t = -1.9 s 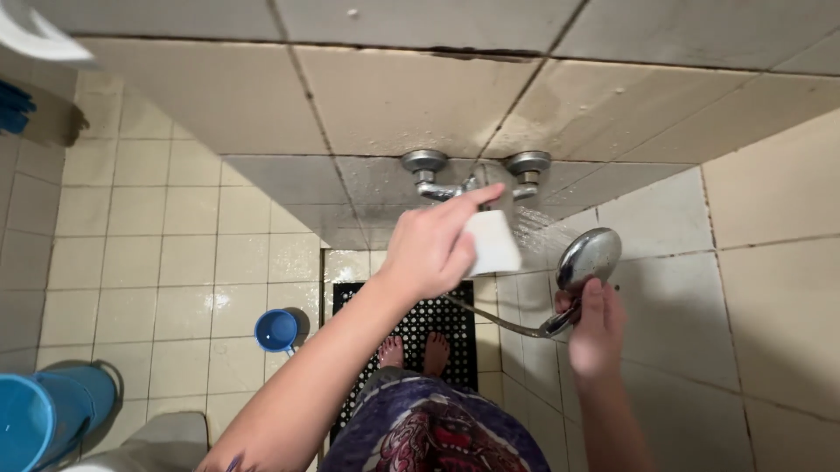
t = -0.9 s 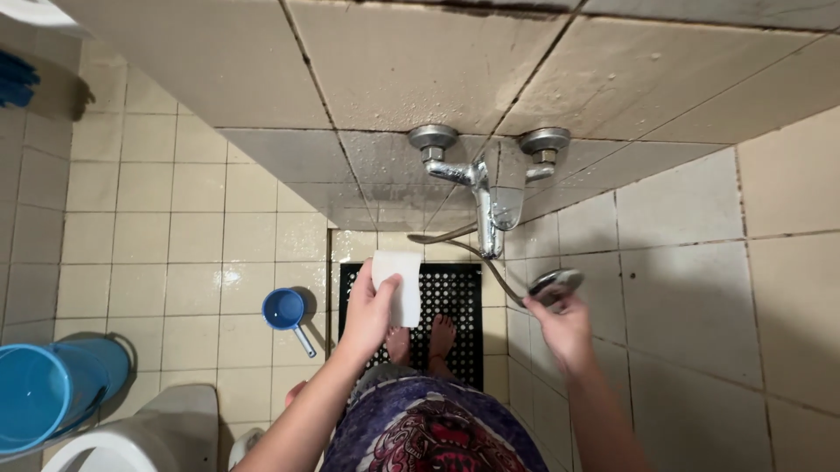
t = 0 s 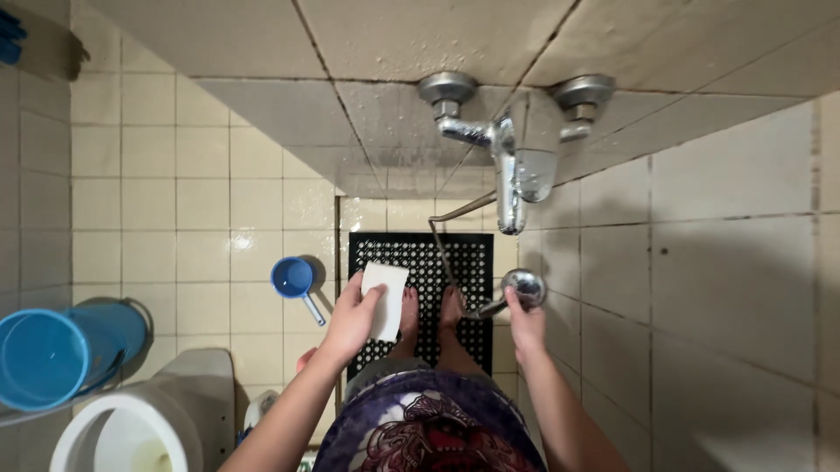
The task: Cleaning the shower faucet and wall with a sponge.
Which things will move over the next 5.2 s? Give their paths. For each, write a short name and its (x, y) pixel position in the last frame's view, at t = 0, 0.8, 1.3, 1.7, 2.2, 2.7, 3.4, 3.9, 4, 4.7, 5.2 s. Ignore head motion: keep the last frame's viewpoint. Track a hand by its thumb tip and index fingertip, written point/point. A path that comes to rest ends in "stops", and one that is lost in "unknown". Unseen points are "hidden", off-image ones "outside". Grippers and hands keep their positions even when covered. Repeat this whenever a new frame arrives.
white sponge: (385, 299) (388, 301) (473, 369) (485, 364) hidden hidden hidden (574, 207) (536, 250) (376, 189) (412, 167)
chrome shower head with hose: (522, 288) (585, 242) (651, 237) outside hidden hidden hidden hidden hidden hidden hidden
left hand: (380, 287)/(382, 282) (356, 262)/(387, 282) (490, 325)/(494, 249) (540, 281)/(528, 250) unknown
right hand: (509, 290)/(510, 293) (560, 243)/(596, 235) (622, 234)/(625, 231) (725, 245)/outside unknown

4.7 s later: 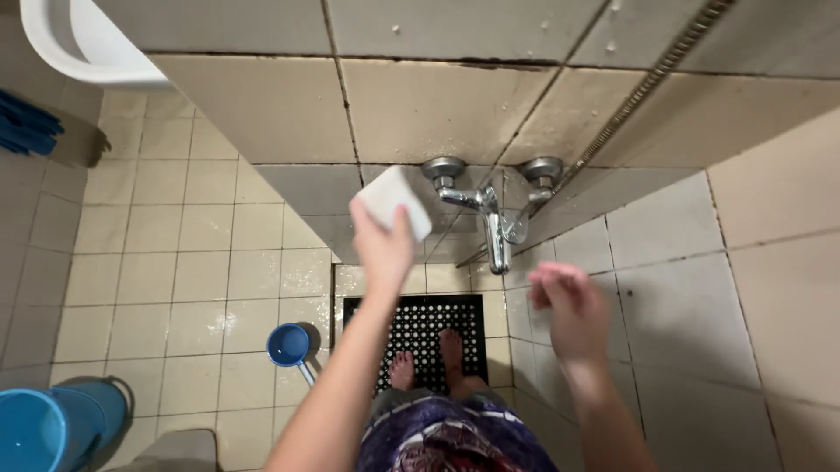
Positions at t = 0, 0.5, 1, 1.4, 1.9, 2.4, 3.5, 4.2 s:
white sponge: (395, 205) (423, 188) (429, 187) (421, 240) (396, 247) (472, 160) (470, 146) (470, 158)
left hand: (400, 207)/(374, 193) (419, 211)/(421, 186) (418, 210)/(423, 180) (412, 238)/(402, 219) (397, 265)/(381, 207) (448, 172)/(454, 156) (456, 167)/(479, 137) (439, 171)/(442, 159)
right hand: (549, 277)/(542, 267) (509, 286)/(499, 282) (495, 293)/(484, 291) (489, 304)/(479, 298) (421, 264)/(420, 245) (471, 294)/(462, 287) (477, 186)/(459, 185) (479, 212)/(465, 213)

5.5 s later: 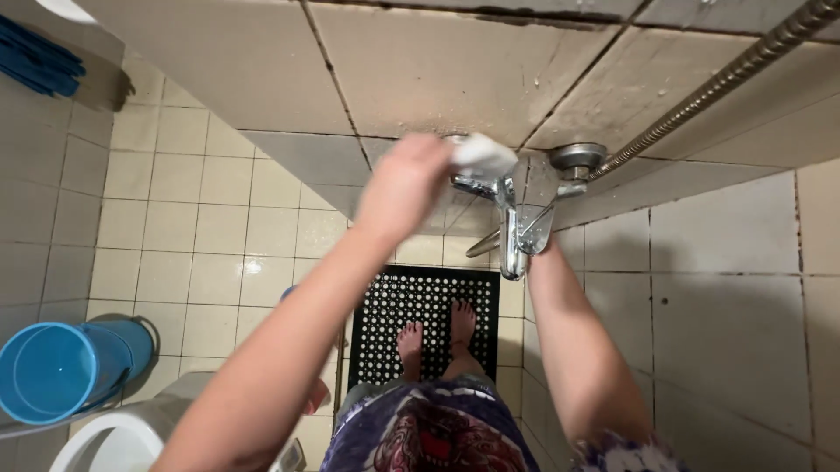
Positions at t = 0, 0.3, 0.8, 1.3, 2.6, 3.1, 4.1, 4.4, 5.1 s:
white sponge: (480, 156) (488, 165) (452, 196) (452, 202) (598, 316) (586, 194) (577, 190) (572, 196) (594, 201)
left hand: (450, 171)/(451, 161) (455, 186)/(454, 168) (451, 196)/(447, 185) (447, 201)/(444, 188) (544, 317)/(522, 291) (537, 259)/(499, 230) (535, 267)/(503, 235) stops
right hand: (533, 193)/(509, 196) (533, 192)/(509, 196) (537, 274)/(524, 266) (528, 278)/(520, 274) (614, 311)/(603, 286) (602, 216)/(603, 174) (604, 211)/(589, 184) (603, 216)/(585, 190) (613, 223)/(609, 196)

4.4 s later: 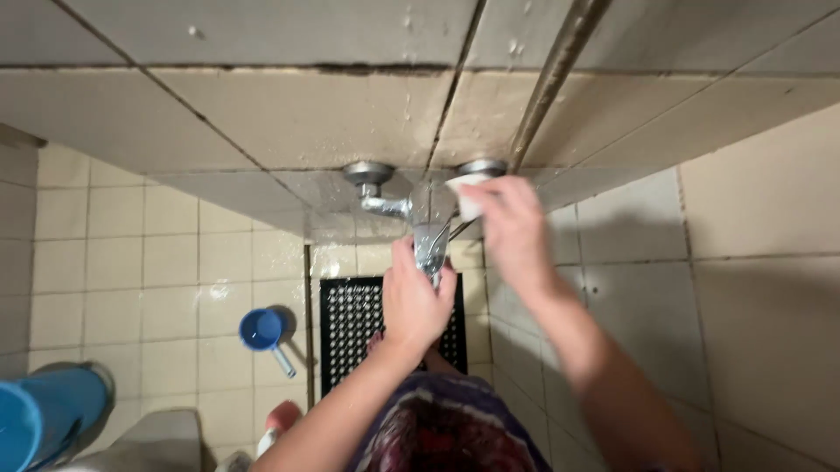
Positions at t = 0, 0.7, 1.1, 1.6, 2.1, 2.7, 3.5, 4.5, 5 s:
white sponge: (467, 195) (492, 196) (507, 201) (466, 197) (447, 183) (485, 185) (456, 185) (466, 180) (464, 172)
right hand: (500, 210)/(477, 189) (513, 215)/(503, 191) (503, 211)/(503, 198) (480, 211)/(467, 194) (477, 212)/(468, 195) (505, 196)/(501, 176) (488, 198)/(463, 175) (499, 182)/(479, 178) (505, 171)/(476, 158)

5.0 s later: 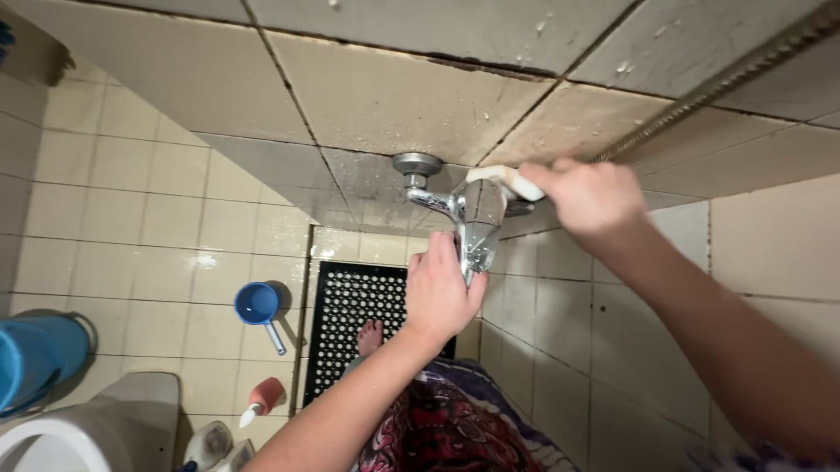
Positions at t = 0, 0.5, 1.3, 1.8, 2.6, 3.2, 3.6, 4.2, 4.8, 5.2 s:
white sponge: (507, 181) (504, 190) (528, 252) (511, 216) (536, 220) (587, 231) (509, 176) (498, 191) (497, 165) (468, 168)
left hand: (479, 273)/(454, 241) (478, 270)/(454, 239) (476, 272)/(453, 237) (478, 270)/(455, 243) (476, 270)/(458, 247) (478, 271)/(446, 243) (480, 276)/(442, 241) (451, 226)/(441, 211) (496, 231)/(451, 239) (497, 235)/(474, 250)
right hand: (549, 187)/(521, 169) (530, 194)/(504, 177) (536, 260)/(541, 237) (537, 222)/(522, 211) (571, 215)/(553, 204) (605, 247)/(626, 214) (513, 180)/(506, 169) (511, 162)/(486, 191) (480, 169)/(491, 181) (450, 164)/(465, 190)

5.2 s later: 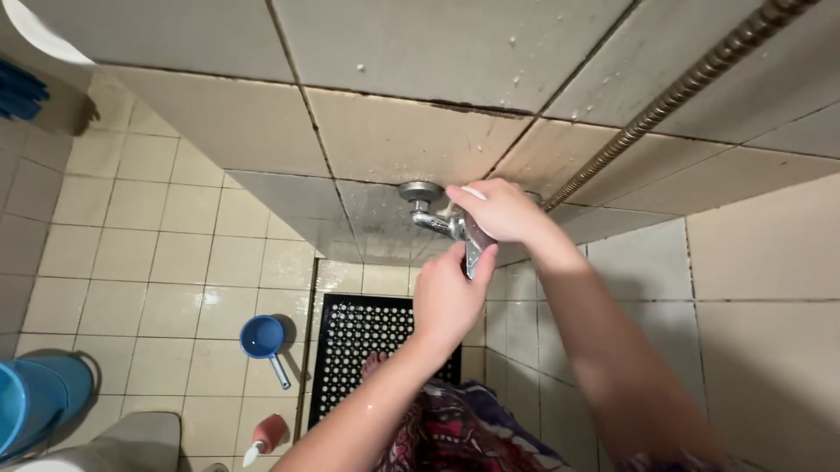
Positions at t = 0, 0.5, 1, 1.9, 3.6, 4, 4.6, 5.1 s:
white sponge: (470, 194) (470, 194) (439, 203) (564, 282) (427, 326) (451, 325) (478, 293) (447, 331)
chrome shower head with hose: hidden hidden hidden hidden hidden (647, 328) (567, 311) (493, 378)
chrome faucet lever: (476, 246) (476, 246) (476, 246) (476, 246) (476, 246) (478, 266) (473, 218) (465, 210)
left hand: (498, 251)/(479, 266) (498, 250)/(476, 262) (490, 255)/(473, 263) (469, 257)/(468, 272) (425, 304)/(417, 282) (460, 265)/(477, 280) (483, 234)/(499, 256) (448, 331)/(437, 309)
right hand: (453, 191)/(468, 214) (458, 193)/(468, 206) (423, 200)/(451, 210) (606, 267)/(568, 254) unknown

